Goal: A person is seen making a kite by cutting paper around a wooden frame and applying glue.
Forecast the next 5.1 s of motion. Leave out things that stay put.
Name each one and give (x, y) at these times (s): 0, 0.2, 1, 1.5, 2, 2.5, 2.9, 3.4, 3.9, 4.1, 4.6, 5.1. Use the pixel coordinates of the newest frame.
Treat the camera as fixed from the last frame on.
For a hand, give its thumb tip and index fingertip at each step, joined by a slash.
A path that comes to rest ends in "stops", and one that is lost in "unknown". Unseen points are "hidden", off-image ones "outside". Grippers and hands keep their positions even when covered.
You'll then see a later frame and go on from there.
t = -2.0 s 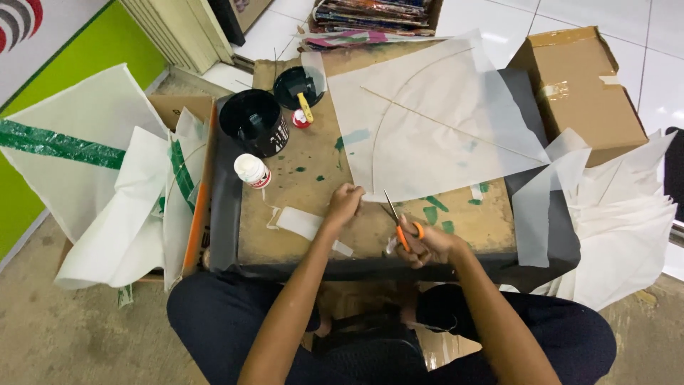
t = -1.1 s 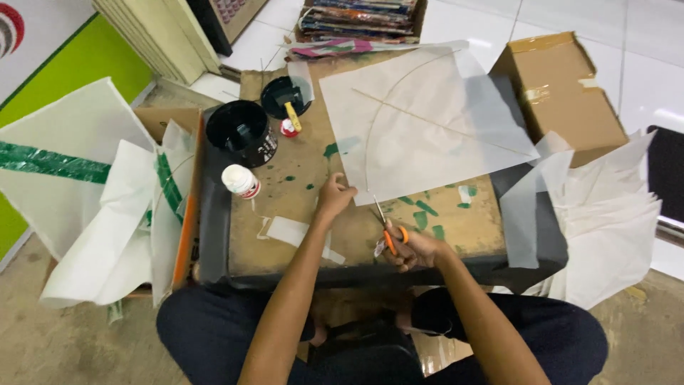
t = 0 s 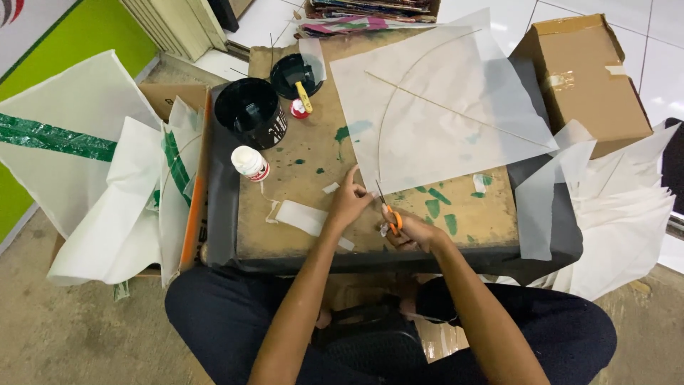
orange-handled scissors: (390, 212) (389, 212) (385, 212) (382, 210) (380, 208) (379, 206) (379, 203) (378, 203) stops
right hand: (379, 208)/(376, 220) (377, 210)/(374, 226) (371, 209)/(375, 231) (368, 212)/(372, 229) (366, 206)/(367, 224) (365, 210)/(365, 219) (367, 204)/(364, 216) (364, 204)/(362, 215) (363, 206)/(359, 214) (362, 203)/(358, 212) stops

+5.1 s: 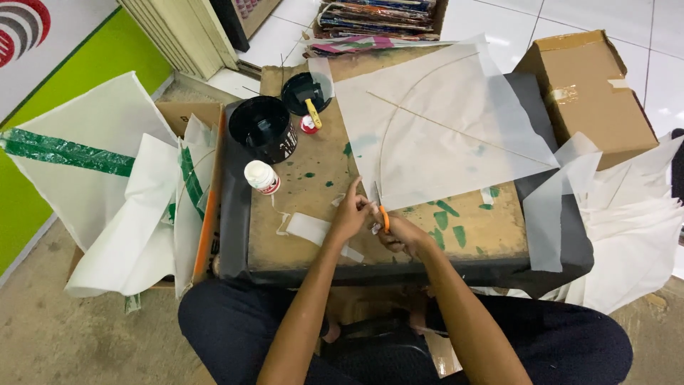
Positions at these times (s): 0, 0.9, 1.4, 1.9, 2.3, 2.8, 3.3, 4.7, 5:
orange-handled scissors: (383, 213) (381, 211) (380, 209) (381, 211) (381, 210) (381, 208) (381, 206) (378, 200) (377, 198)

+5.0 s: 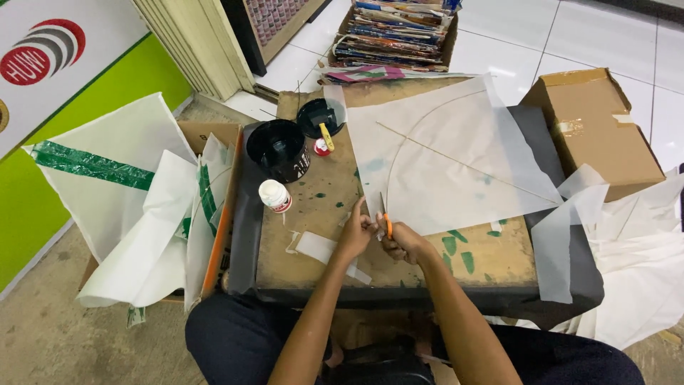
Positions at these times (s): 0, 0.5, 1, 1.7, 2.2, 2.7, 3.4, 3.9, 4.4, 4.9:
orange-handled scissors: (386, 220) (386, 217) (385, 217) (393, 219) (396, 213) (397, 218) (400, 223) (412, 221) (399, 222) (397, 219)
left hand: (375, 227)/(363, 198) (371, 224)/(359, 197) (367, 225)/(357, 200) (370, 221)/(357, 202) (370, 219)/(370, 219) (380, 215)/(367, 214) (374, 220)/(366, 215) (379, 229)/(371, 220) (374, 222)/(373, 223) (373, 222)/(368, 208)
right hand: (374, 226)/(379, 235) (376, 221)/(381, 234) (372, 222)/(382, 233) (381, 215)/(393, 234) (384, 205)/(396, 230) (385, 208)/(400, 234) (390, 214)/(402, 240) (404, 210)/(408, 237) (390, 210)/(394, 239) (389, 206)/(393, 233)

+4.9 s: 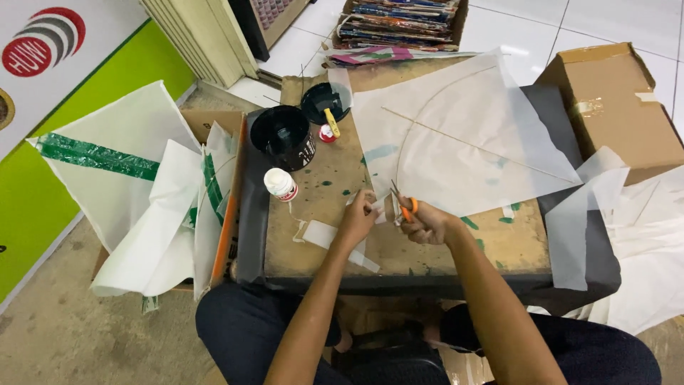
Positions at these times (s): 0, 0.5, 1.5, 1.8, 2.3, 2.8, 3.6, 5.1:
orange-handled scissors: (404, 206) (403, 209) (398, 205) (397, 205) (398, 203) (394, 201) (392, 201) (388, 193)
right hand: (396, 193)/(400, 221) (392, 198)/(398, 223) (387, 200)/(397, 220) (386, 201)/(395, 219) (386, 198)/(394, 217) (381, 199)/(391, 216) (381, 197)/(391, 215) (376, 190)/(388, 208)

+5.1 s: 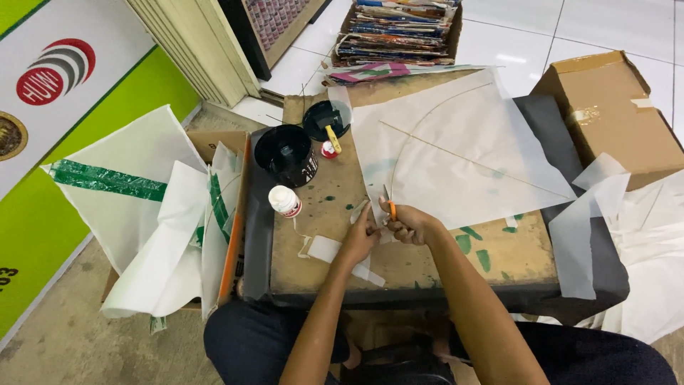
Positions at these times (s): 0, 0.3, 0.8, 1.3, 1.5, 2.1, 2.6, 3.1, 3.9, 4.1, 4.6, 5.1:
orange-handled scissors: (390, 205) (390, 204) (389, 203) (388, 201) (389, 199) (390, 197) (390, 196) (388, 194) stops
left hand: (380, 232)/(367, 205) (380, 232)/(369, 203) (378, 234)/(369, 206) (379, 232)/(368, 206) (381, 232)/(368, 206) (376, 219)/(366, 201) (364, 187)/(357, 198) (370, 181)/(368, 187) stops
right hand: (378, 202)/(391, 220) (378, 203)/(390, 218) (378, 201)/(389, 218) (377, 199)/(388, 215) (377, 198)/(386, 214) (377, 194)/(391, 211) (377, 193)/(392, 209) (375, 192)/(389, 208) (372, 195)/(382, 209) (370, 193)/(381, 207) (368, 191)/(380, 206) (370, 187)/(384, 205)

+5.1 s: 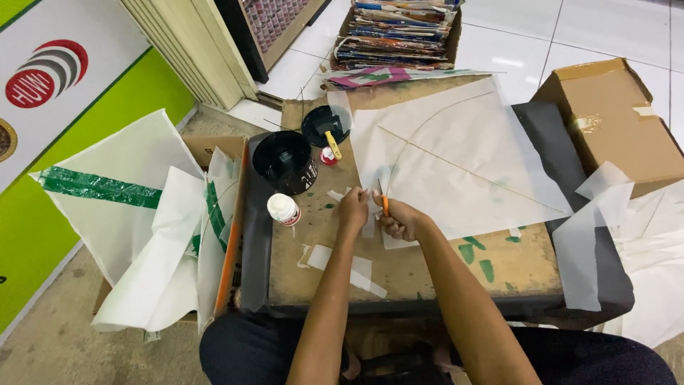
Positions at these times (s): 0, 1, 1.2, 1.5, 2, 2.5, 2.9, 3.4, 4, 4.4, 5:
orange-handled scissors: (385, 201) (388, 217) (387, 214) (385, 212) (384, 210) (382, 207) (381, 205) (381, 203) (379, 200) stops
left hand: (367, 190)/(367, 200) (370, 204)/(369, 212) (369, 204)/(368, 212) (370, 204)/(369, 212) (369, 205)/(368, 213) stops
right hand: (370, 197)/(385, 215) (374, 218)/(386, 232) (374, 214)/(384, 229) (374, 219)/(383, 227) (373, 217)/(384, 224) (375, 218)/(378, 222) (371, 214)/(377, 221) (370, 207)/(380, 216) (368, 207)/(380, 214) (368, 200)/(378, 212) (366, 198)/(378, 210)

